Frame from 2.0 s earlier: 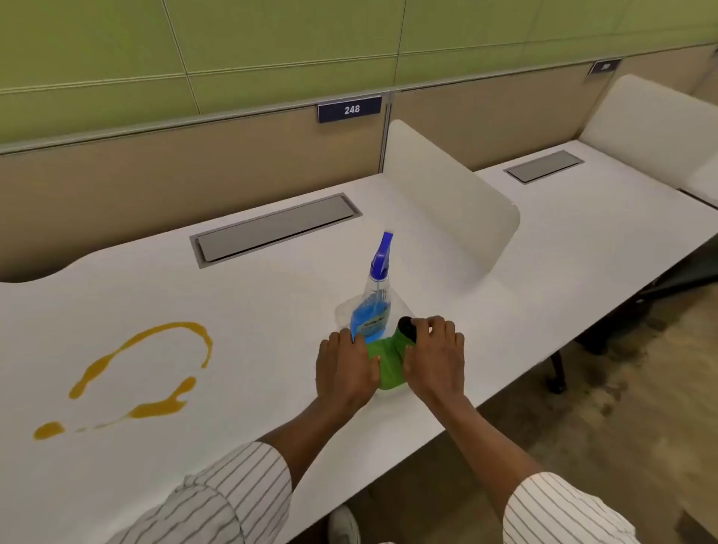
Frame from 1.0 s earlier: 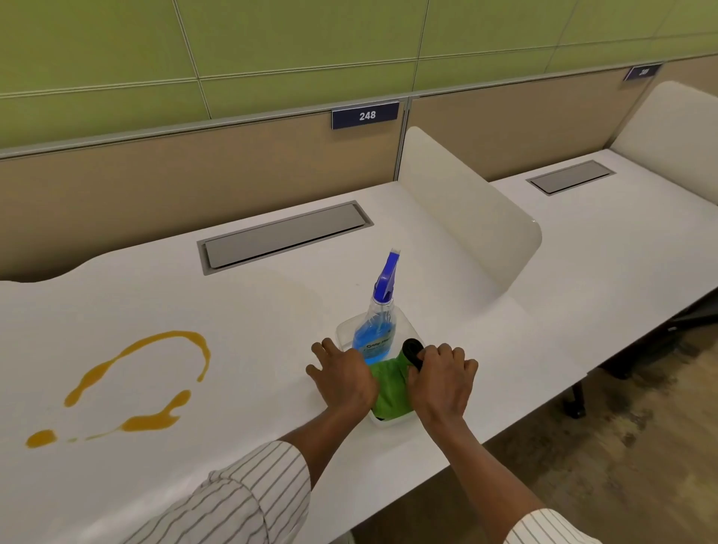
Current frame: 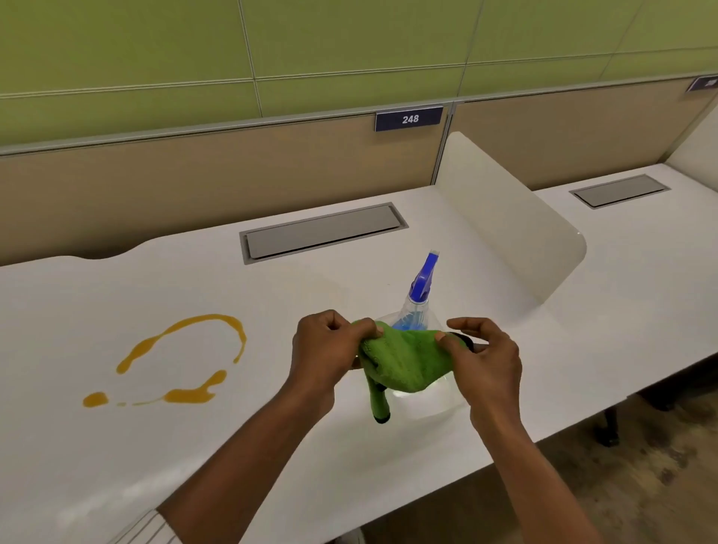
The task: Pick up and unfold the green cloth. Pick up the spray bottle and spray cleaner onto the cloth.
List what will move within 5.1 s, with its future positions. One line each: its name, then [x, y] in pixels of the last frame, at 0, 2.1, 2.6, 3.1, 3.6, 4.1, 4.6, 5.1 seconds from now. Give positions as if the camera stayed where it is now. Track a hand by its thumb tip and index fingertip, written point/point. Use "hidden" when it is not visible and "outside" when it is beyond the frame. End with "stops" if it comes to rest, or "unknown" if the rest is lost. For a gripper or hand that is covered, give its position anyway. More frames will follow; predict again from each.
green cloth with black trim: [406, 359] [294, 375] [257, 401] [272, 401] [263, 399] [237, 397] [208, 365] [162, 376]
spray bottle of blue cleaner: [416, 305] [416, 305] [416, 305] [416, 305] [416, 305] [411, 306] [337, 358] [284, 398]
left hand: [379, 330]/[351, 341] [279, 334]/[291, 334] unknown
right hand: [441, 334]/[452, 322] [280, 371]/[312, 327] [271, 286]/[283, 261] [318, 320]/[342, 311] [391, 303]/[437, 280] [400, 279]/[421, 263] [317, 327]/[307, 323] [228, 368]/[244, 374]

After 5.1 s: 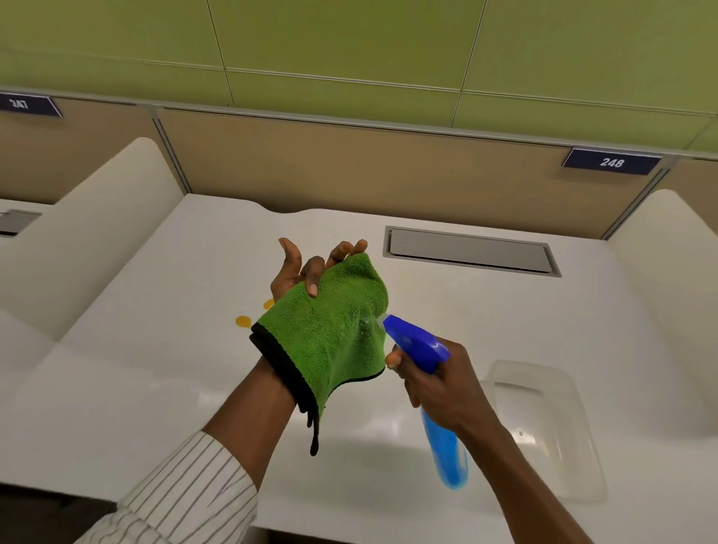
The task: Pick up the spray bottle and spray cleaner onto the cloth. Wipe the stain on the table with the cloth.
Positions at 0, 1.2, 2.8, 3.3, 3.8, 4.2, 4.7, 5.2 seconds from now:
green cloth with black trim: [326, 332] [329, 354] [308, 422] [275, 425] [248, 406] [340, 391] [310, 395] [318, 378]
spray bottle of blue cleaner: [432, 404] [432, 430] [463, 315] stops
left hand: [297, 240]/[317, 294] [304, 256]/[320, 313] [289, 320]/[306, 378] [274, 319]/[272, 385] [210, 314]/[221, 353] [210, 387]/[205, 354] [212, 395]/[199, 348] [211, 395]/[197, 347]
right hand: [391, 352]/[394, 362] [384, 375]/[391, 378] [453, 319]/[490, 312] [314, 390]/[316, 371] [260, 392]/[270, 384] [344, 371]/[354, 365] [271, 425]/[281, 386] [283, 401]/[291, 364]

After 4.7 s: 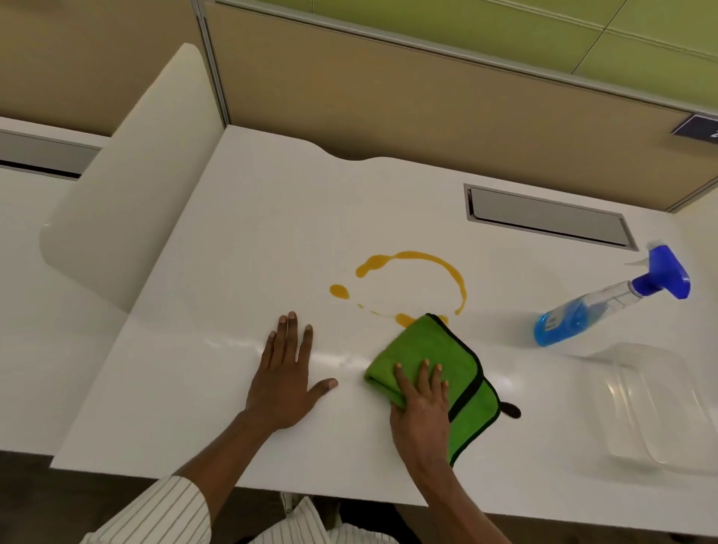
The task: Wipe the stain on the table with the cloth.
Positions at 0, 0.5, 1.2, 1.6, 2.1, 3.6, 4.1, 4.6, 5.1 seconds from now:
green cloth with black trim: [438, 376] [442, 358] [426, 358] [444, 317] [452, 322] [422, 334] [448, 299] [465, 287] [460, 312]
left hand: [334, 376]/[306, 323] [335, 376]/[305, 323] [336, 383]/[295, 333] stops
right hand: [398, 405]/[400, 365] [403, 380]/[407, 342] [400, 397]/[391, 353] [409, 337]/[411, 305] [418, 342]/[419, 310] [405, 370]/[392, 333] [419, 322]/[415, 292] [436, 304]/[434, 278] [442, 341]/[431, 308]

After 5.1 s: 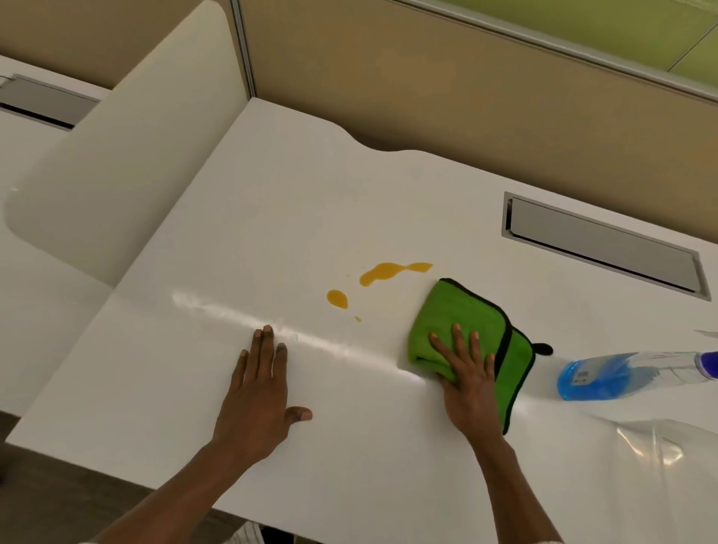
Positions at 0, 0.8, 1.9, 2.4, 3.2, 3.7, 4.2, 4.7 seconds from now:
green cloth with black trim: [471, 345] [475, 297] [427, 315] [422, 258] [379, 272] [393, 255] [387, 289] [363, 334]
right hand: [445, 375]/[437, 335] [444, 318]/[440, 286] [403, 351]/[391, 321] [393, 284]/[385, 259] [367, 304]/[353, 272] [368, 281]/[360, 256] [374, 320]/[361, 298] [360, 373]/[337, 359]

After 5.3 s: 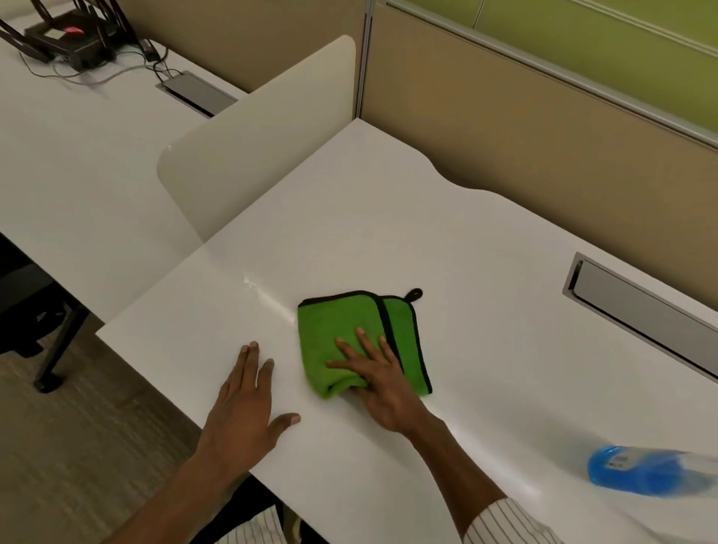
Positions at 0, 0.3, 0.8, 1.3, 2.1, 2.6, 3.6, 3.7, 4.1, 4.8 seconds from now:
green cloth with black trim: [361, 343] [401, 319] [351, 364] [422, 399] [521, 370] [374, 352] [410, 412] [374, 385] [386, 418] [387, 500]
left hand: [307, 406]/[268, 352] [290, 414]/[250, 358] [286, 420]/[252, 365] [288, 417]/[253, 360] [284, 420]/[252, 365] [283, 421]/[251, 366] [282, 428]/[253, 375] [280, 433]/[251, 379] [284, 427]/[254, 370] [317, 454]/[302, 389]
right hand: [344, 383]/[331, 362] [380, 344]/[376, 319] [349, 412]/[326, 391] [380, 431]/[379, 382] [487, 391]/[490, 347] [352, 396]/[334, 356] [363, 440]/[374, 384] [337, 426]/[334, 373] [386, 479]/[357, 430] [402, 502]/[402, 475]

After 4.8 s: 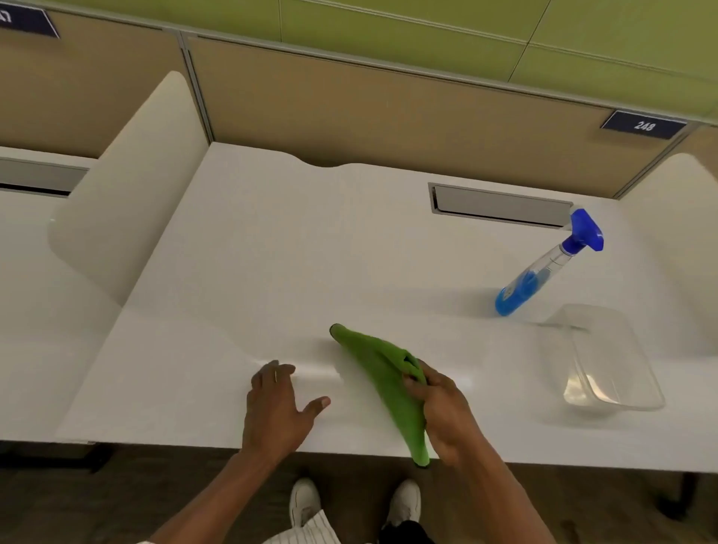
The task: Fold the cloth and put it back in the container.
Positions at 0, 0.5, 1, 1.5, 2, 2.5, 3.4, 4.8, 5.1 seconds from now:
green cloth with black trim: [393, 381] [456, 382] [536, 376] [656, 380] [665, 372] [645, 376] [628, 378] [639, 377] [639, 377]
spray bottle of blue cleaner: [546, 267] [546, 267] [546, 267] [546, 267] [546, 267] [546, 267] [546, 267] [549, 264] [621, 245]
left hand: [330, 395]/[292, 364] [402, 369]/[394, 355] [489, 359]/[478, 345] [595, 356]/[575, 350] [618, 367]/[594, 349] [618, 373]/[590, 354] [594, 380]/[588, 368] [594, 369]/[573, 374] [593, 372]/[574, 377]
right hand: [403, 377]/[393, 359] [498, 357]/[476, 351] [550, 402]/[560, 346] [662, 397]/[679, 373] [681, 360]/[699, 343] [647, 359]/[665, 349] [648, 378]/[652, 367] [556, 265]/[565, 246] [630, 244]/[648, 225]

